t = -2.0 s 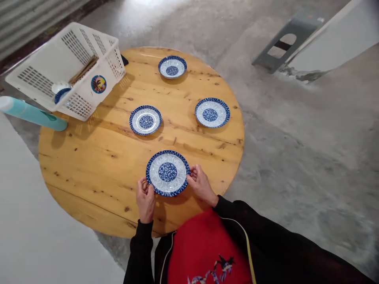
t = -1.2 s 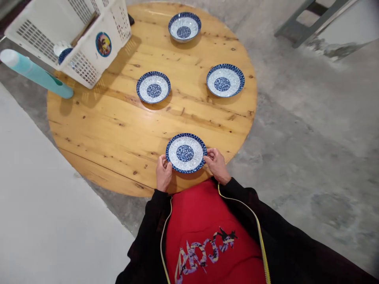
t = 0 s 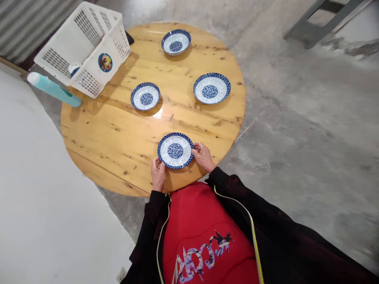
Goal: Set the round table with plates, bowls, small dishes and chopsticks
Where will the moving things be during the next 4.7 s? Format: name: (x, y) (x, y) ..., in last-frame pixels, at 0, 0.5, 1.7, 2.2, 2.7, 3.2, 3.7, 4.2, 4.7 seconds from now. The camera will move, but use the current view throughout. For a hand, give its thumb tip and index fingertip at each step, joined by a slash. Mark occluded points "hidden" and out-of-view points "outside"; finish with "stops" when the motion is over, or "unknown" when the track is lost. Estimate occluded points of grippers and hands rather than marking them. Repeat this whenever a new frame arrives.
left hand: (164, 162)/(162, 158) (163, 161)/(161, 158) (154, 178)/(154, 178) (169, 174)/(168, 176) (172, 165)/(171, 171) (171, 162)/(170, 169) (161, 179)/(162, 183) (167, 192)/(169, 195) (127, 208)/(131, 207)
right hand: (193, 150)/(192, 147) (193, 151)/(192, 148) (221, 152)/(221, 153) (213, 159)/(213, 160) (189, 156)/(192, 160) (188, 155)/(191, 159) (209, 160)/(208, 164) (205, 167)/(205, 166) (161, 188)/(166, 185)

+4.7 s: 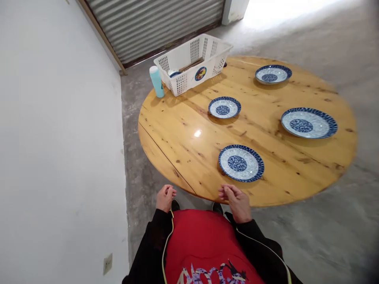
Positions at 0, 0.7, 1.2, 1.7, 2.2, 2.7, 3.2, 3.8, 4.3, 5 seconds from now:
blue and white patterned plate: (224, 108) (224, 108) (227, 107) (209, 122) (174, 138) (168, 131) stops
left hand: (174, 186)/(175, 189) (154, 177)/(156, 181) (160, 161)/(161, 167) (171, 141)/(172, 144) (162, 134)/(163, 137) (158, 127)/(157, 129) stops
right hand: (223, 185)/(222, 186) (211, 134)/(212, 135) (226, 116)/(225, 115) (208, 132)/(211, 131) (172, 145)/(173, 148) (164, 137)/(164, 139) (165, 138)/(163, 140) (176, 146)/(175, 146) (232, 169)/(230, 167) (228, 169)/(229, 169)

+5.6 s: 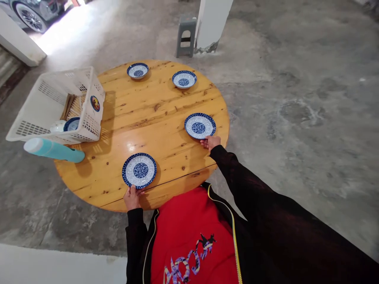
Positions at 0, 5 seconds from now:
blue and white patterned plate: (139, 170) (130, 175)
left hand: (135, 184)/(135, 186) (127, 190)/(130, 194)
right hand: (204, 137)/(205, 136) (214, 159)/(212, 158)

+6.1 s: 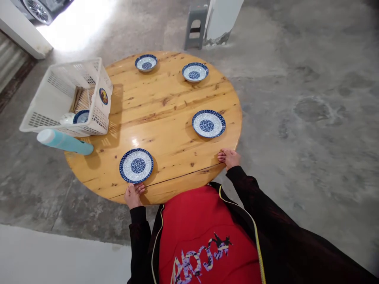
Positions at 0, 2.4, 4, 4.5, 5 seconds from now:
left hand: (132, 181)/(135, 184) (144, 191)/(148, 190) (267, 107)/(268, 109) (239, 79)/(239, 85) (228, 71)/(230, 75)
right hand: (222, 148)/(223, 150) (227, 185)/(228, 188) unknown

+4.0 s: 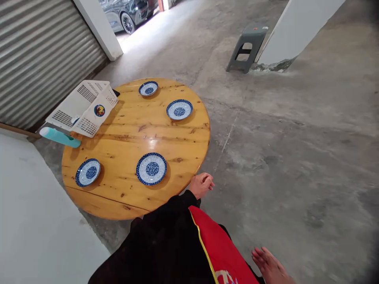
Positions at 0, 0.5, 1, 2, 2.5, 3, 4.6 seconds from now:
left hand: (211, 179)/(212, 182) (202, 136)/(202, 141) (198, 123)/(200, 127) (186, 117)/(189, 122) (189, 116)/(192, 117) (190, 118)/(195, 118) (191, 121)/(197, 123)

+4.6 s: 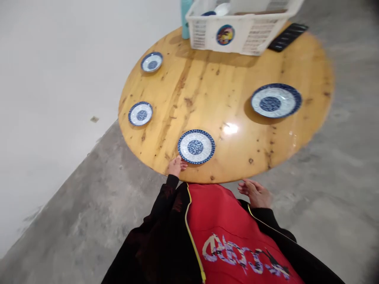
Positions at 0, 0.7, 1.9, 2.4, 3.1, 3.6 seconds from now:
left hand: (181, 153)/(182, 161) (185, 154)/(187, 157) (187, 153)/(187, 156) (188, 152)/(188, 156) (187, 155)/(188, 158) (183, 160)/(184, 167)
right hand: (242, 179)/(242, 181) (245, 181)/(245, 183) (242, 181)/(241, 183) (242, 183)/(242, 185) (239, 187)/(240, 188) unknown

